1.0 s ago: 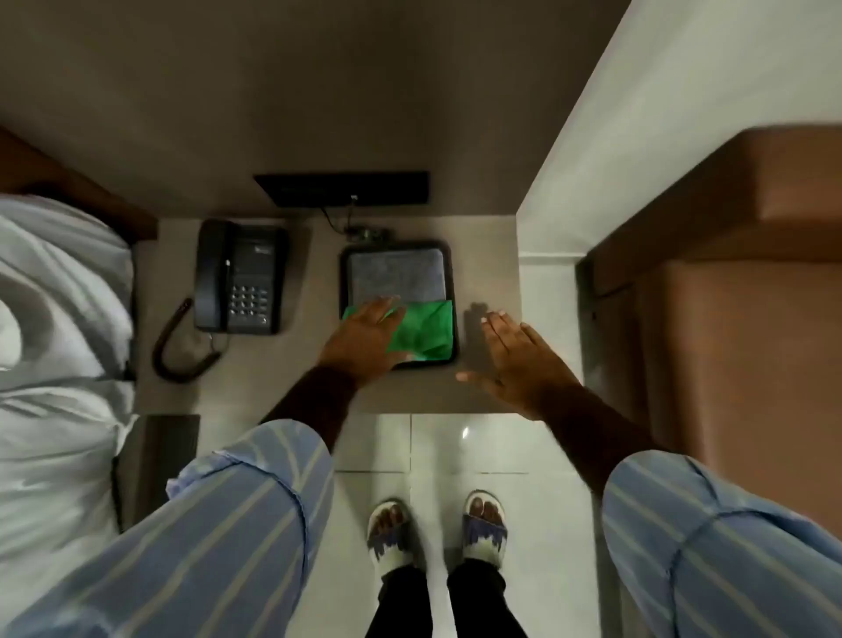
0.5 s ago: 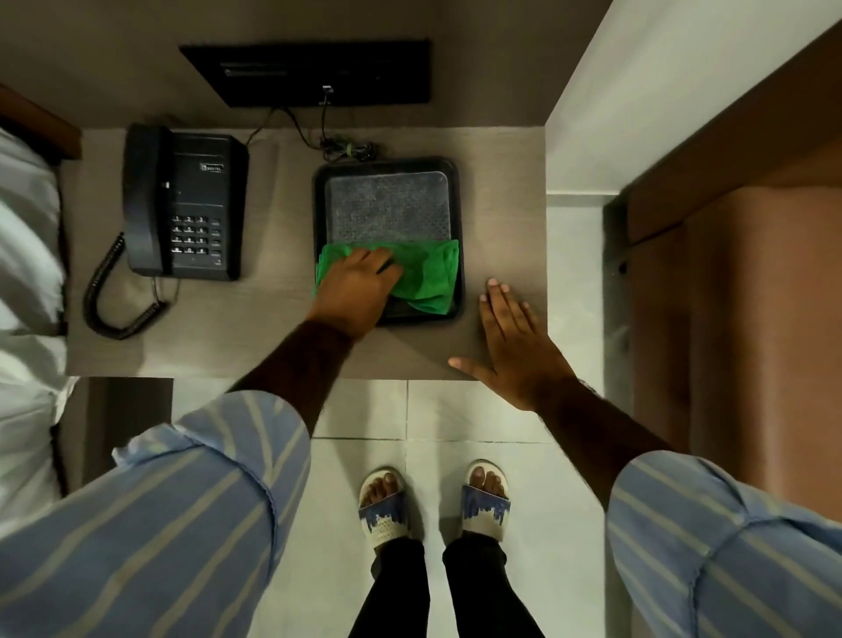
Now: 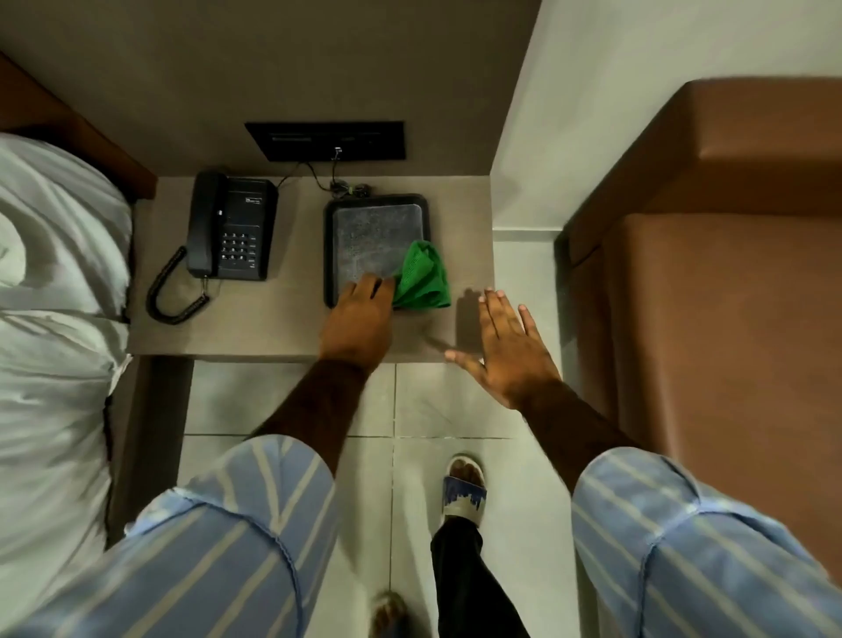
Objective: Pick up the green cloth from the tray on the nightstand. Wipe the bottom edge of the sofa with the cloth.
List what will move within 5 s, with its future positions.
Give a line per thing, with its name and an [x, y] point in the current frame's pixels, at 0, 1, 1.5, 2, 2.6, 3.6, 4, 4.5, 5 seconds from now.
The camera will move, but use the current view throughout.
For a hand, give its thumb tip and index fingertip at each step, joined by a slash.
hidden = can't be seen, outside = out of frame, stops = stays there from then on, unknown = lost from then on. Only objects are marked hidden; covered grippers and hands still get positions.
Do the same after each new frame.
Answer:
green cloth: [417, 280] [541, 539] [590, 497] [594, 496] [605, 580] [610, 604] [592, 551] [590, 504] [590, 485]
left hand: [384, 308]/[387, 282] [536, 555]/[529, 554] [603, 519]/[597, 513] [595, 521]/[593, 510] [612, 615]/[605, 593] outside/[615, 619] [603, 577]/[600, 563] [600, 529]/[597, 520] [598, 509]/[597, 500]
right hand: [449, 349]/[484, 295] [648, 567]/[682, 528] stops

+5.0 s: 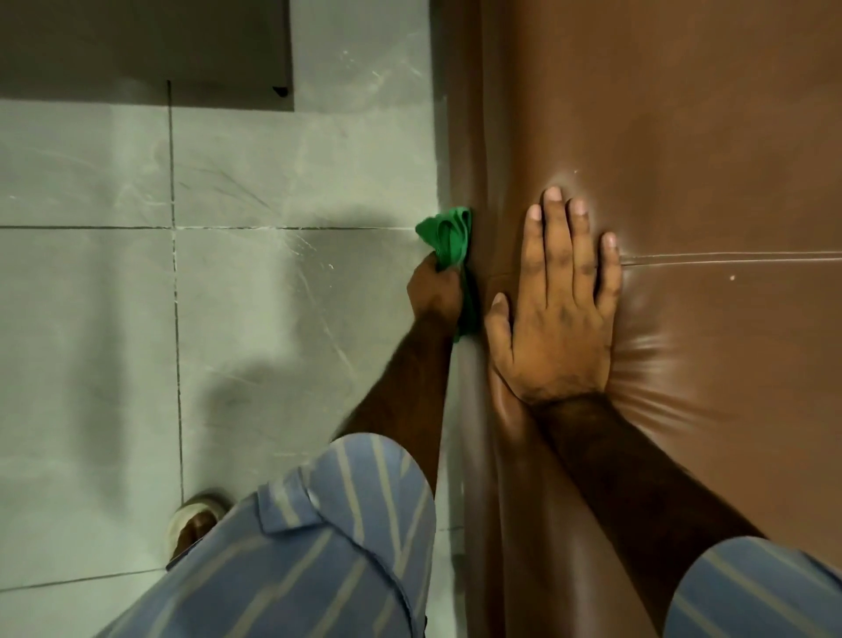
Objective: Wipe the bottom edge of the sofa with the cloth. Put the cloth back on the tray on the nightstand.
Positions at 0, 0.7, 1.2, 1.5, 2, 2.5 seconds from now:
green cloth: [449, 243] [455, 350] [460, 393] [451, 357] [388, 372] outside
left hand: [456, 272]/[459, 268] [462, 390]/[463, 376] [467, 434]/[469, 429] [459, 381]/[463, 383] [351, 429]/[362, 412] outside
right hand: [507, 291]/[555, 202] [503, 292]/[556, 201] [505, 292]/[555, 201] [503, 293]/[554, 201] [466, 290]/[519, 206] outside

